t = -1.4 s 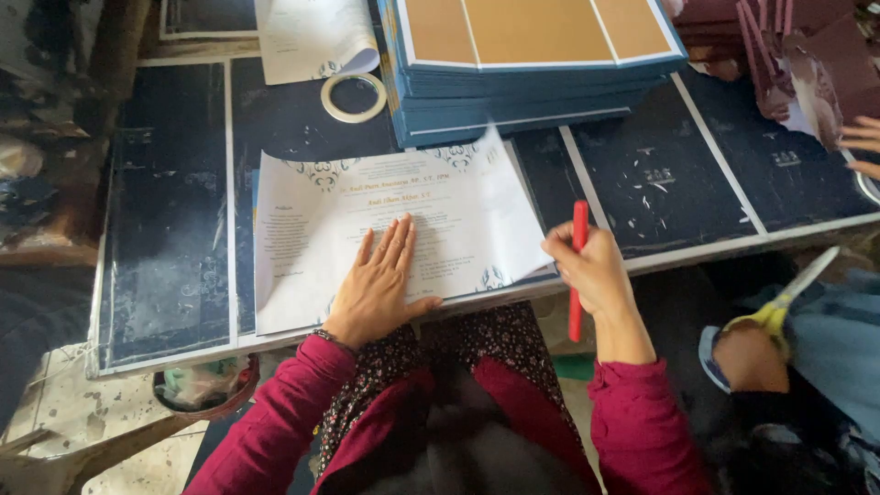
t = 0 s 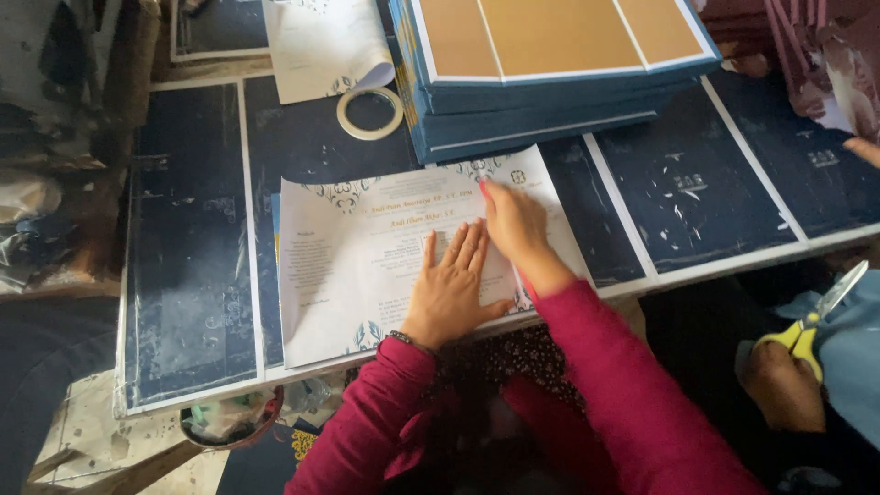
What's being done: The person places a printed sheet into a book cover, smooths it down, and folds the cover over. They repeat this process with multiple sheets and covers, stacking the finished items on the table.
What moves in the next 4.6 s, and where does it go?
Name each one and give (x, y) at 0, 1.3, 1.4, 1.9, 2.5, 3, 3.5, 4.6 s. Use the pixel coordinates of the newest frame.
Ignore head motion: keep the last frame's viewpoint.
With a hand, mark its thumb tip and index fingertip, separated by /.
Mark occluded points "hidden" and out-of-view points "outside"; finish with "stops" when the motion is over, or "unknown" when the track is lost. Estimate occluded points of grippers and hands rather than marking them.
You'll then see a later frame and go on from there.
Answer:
red stick-shaped creasing tool: (506, 241) (548, 392) (547, 391) (501, 214) (532, 321) (503, 337) (397, 362) (395, 392)
left hand: (512, 309)/(487, 235) (502, 274)/(502, 234) (504, 277)/(503, 234) (465, 269)/(447, 214) (291, 283)/(275, 290) (292, 283)/(278, 289) (292, 292)/(282, 300) (291, 294)/(283, 301)
right hand: (486, 196)/(482, 188) (524, 331)/(519, 304) (524, 335)/(520, 309) (490, 175)/(484, 167) (515, 277)/(512, 253) (494, 286)/(492, 273) (372, 314)/(371, 296) (368, 334)/(369, 321)

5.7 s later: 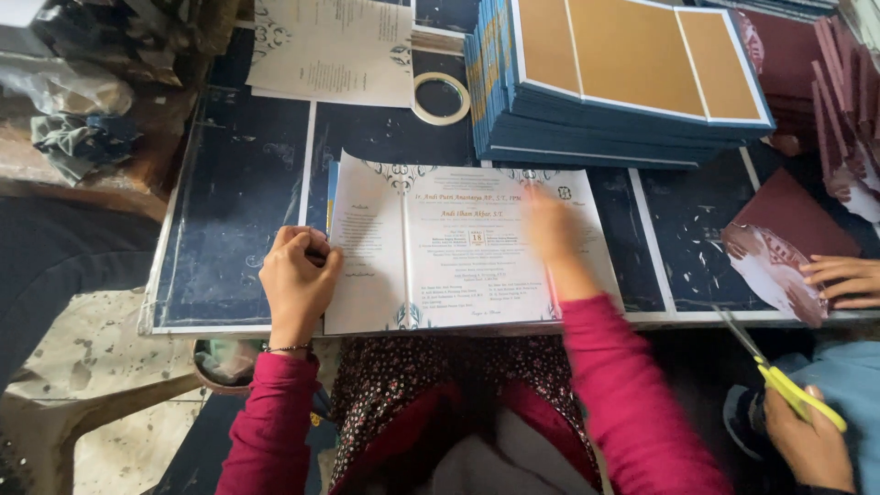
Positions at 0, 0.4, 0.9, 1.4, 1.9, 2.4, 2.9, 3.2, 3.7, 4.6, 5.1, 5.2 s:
red stick-shaped creasing tool: (542, 247) (481, 345) (532, 366) (680, 352) (627, 208) (642, 273) (624, 319) (579, 211) (561, 279) (503, 197) (485, 218) (472, 189)
left hand: (335, 253)/(327, 258) (336, 251)/(326, 255) (340, 249)/(330, 253) (348, 258)/(337, 260) (356, 259)/(335, 221) (362, 256)/(325, 222) (353, 252)/(323, 219) (351, 251)/(320, 219) (347, 247)/(326, 216) stops
right hand: (529, 205)/(528, 195) (457, 309)/(441, 280) (515, 324)/(508, 293) (642, 323)/(632, 300) (591, 186)/(579, 173) (600, 253)/(587, 242) (583, 310)/(564, 297) (536, 196)/(529, 188) (526, 269)/(523, 257) (461, 182)/(450, 174) (438, 208)/(446, 180) (424, 180)/(414, 169)

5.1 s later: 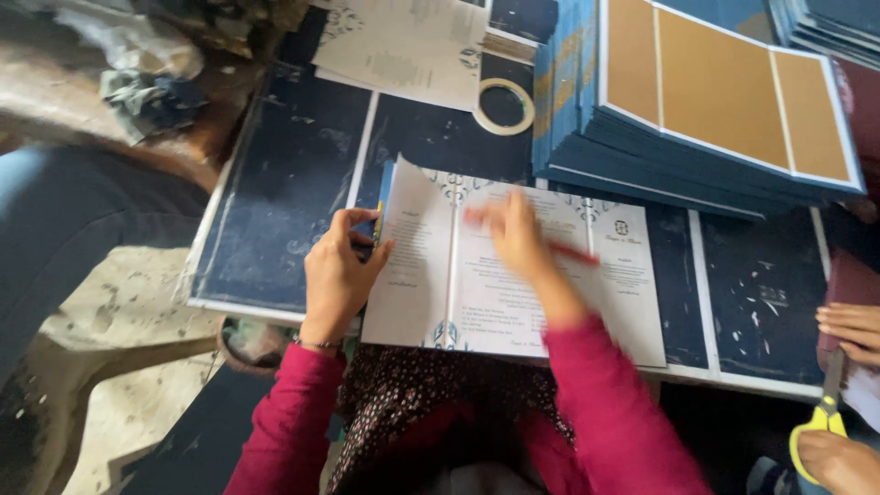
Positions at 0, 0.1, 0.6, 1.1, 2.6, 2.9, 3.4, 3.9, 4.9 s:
red stick-shaped creasing tool: (532, 238) (522, 205) (508, 264) (479, 332) (447, 189) (527, 228) (538, 245) (582, 254) (448, 403)
left hand: (391, 246)/(369, 218) (388, 246)/(371, 219) (384, 246)/(372, 218) (373, 257)/(372, 222) (342, 323)/(355, 304) (341, 321)/(353, 303) (337, 323)/(357, 311) (354, 326)/(363, 311) (421, 270)/(400, 214)
right hand: (485, 221)/(498, 193) (473, 189)/(465, 176) (463, 248)/(436, 247) (429, 333)/(407, 328) (407, 171)/(385, 161) (503, 202)/(487, 177) (525, 208)/(521, 183) (589, 213)/(589, 199) (429, 377)/(418, 340)

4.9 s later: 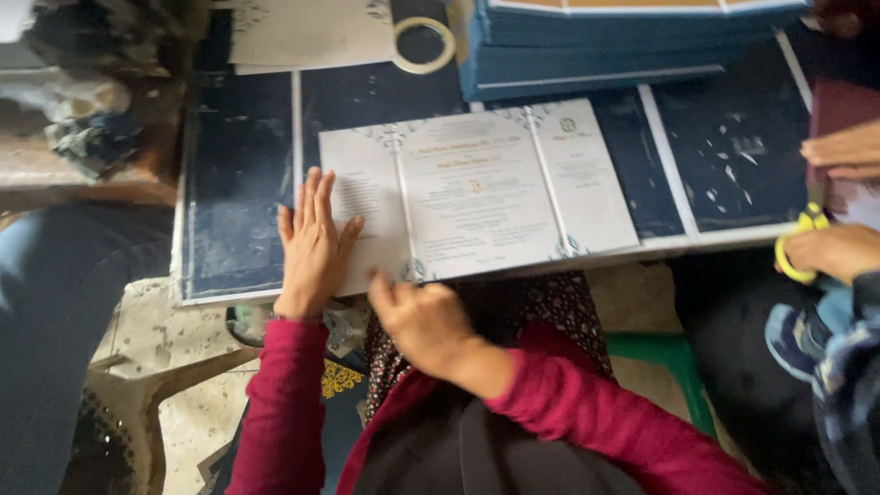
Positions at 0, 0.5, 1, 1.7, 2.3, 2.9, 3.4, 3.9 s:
red stick-shaped creasing tool: (419, 327) (515, 332) (605, 320) (544, 178) (468, 340) (400, 186) (528, 183) (674, 225)
left hand: (362, 217)/(329, 173) (381, 226)/(331, 175) (385, 230)/(334, 181) (380, 229)/(332, 181) (343, 220)/(321, 180) (337, 223)/(322, 184) (348, 225)/(324, 191) (351, 228)/(330, 194)
right hand: (397, 309)/(376, 279) (497, 296)/(487, 264) (597, 275)/(602, 244) (531, 132)/(531, 109) (453, 299)/(450, 263) (387, 139)/(392, 115) (498, 148)/(500, 154) (633, 210)/(612, 197)

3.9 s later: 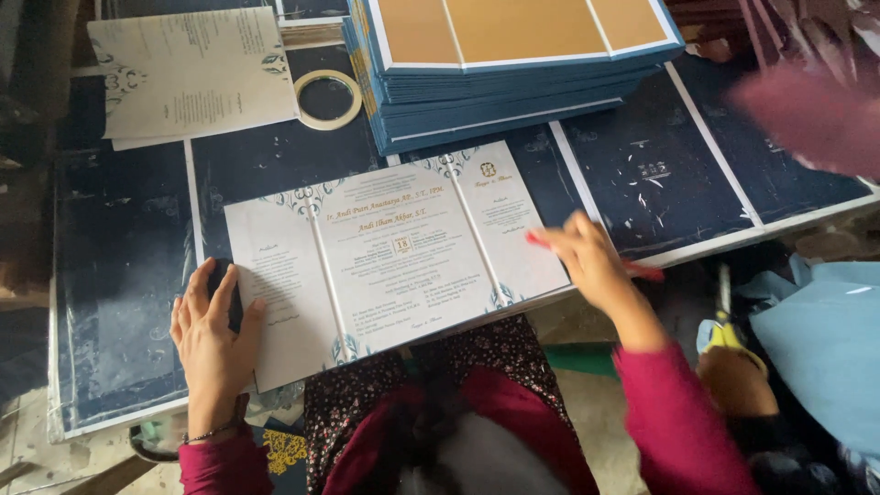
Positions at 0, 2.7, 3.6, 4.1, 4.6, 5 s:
red stick-shaped creasing tool: (594, 257) hidden (594, 239) (598, 240) (594, 240) (600, 233)
blue trifold cover with brown inside: (525, 22) hidden outside outside (450, 141) (393, 274)
left hand: (265, 305)/(236, 270) outside (460, 72)/(455, 53) (456, 70)/(448, 49) unknown

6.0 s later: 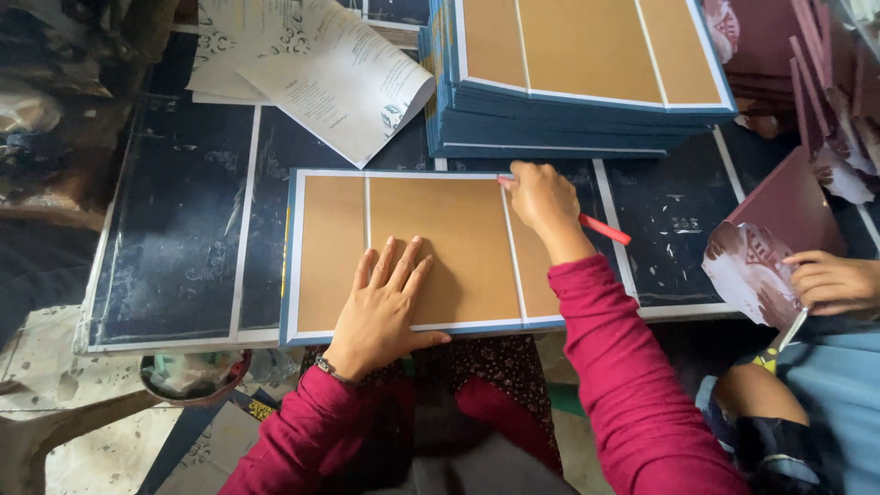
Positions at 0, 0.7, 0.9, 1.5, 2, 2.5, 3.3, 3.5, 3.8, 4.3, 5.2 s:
red stick-shaped creasing tool: (565, 210) (611, 349) (604, 350) (456, 342) (454, 286) (433, 196) (419, 86) (423, 79) (438, 104) (514, 310) hidden
white printed invitation sheet: (344, 80) (344, 80) (344, 80) (344, 80) (344, 80) (344, 80) (335, 81) (336, 83) (342, 90) (320, 270) (566, 365)
left hand: (447, 348)/(429, 260) (450, 333)/(429, 257) (449, 335)/(431, 256) (381, 343)/(370, 255) (381, 349)/(370, 255) (386, 353)/(364, 251) (385, 318)/(365, 251) (383, 312)/(364, 254) (369, 304)/(348, 240) (321, 324)/(308, 296) (442, 331)/(431, 318)
right hand: (510, 184)/(515, 186) (535, 324)/(552, 333) (531, 318)/(543, 325) (374, 332)/(388, 329) (385, 273)/(397, 278) (376, 172)/(378, 171) (396, 89)/(407, 62) (405, 87)/(413, 61) (399, 70)/(396, 69) (473, 300)/(473, 293) (459, 287)/(465, 308)

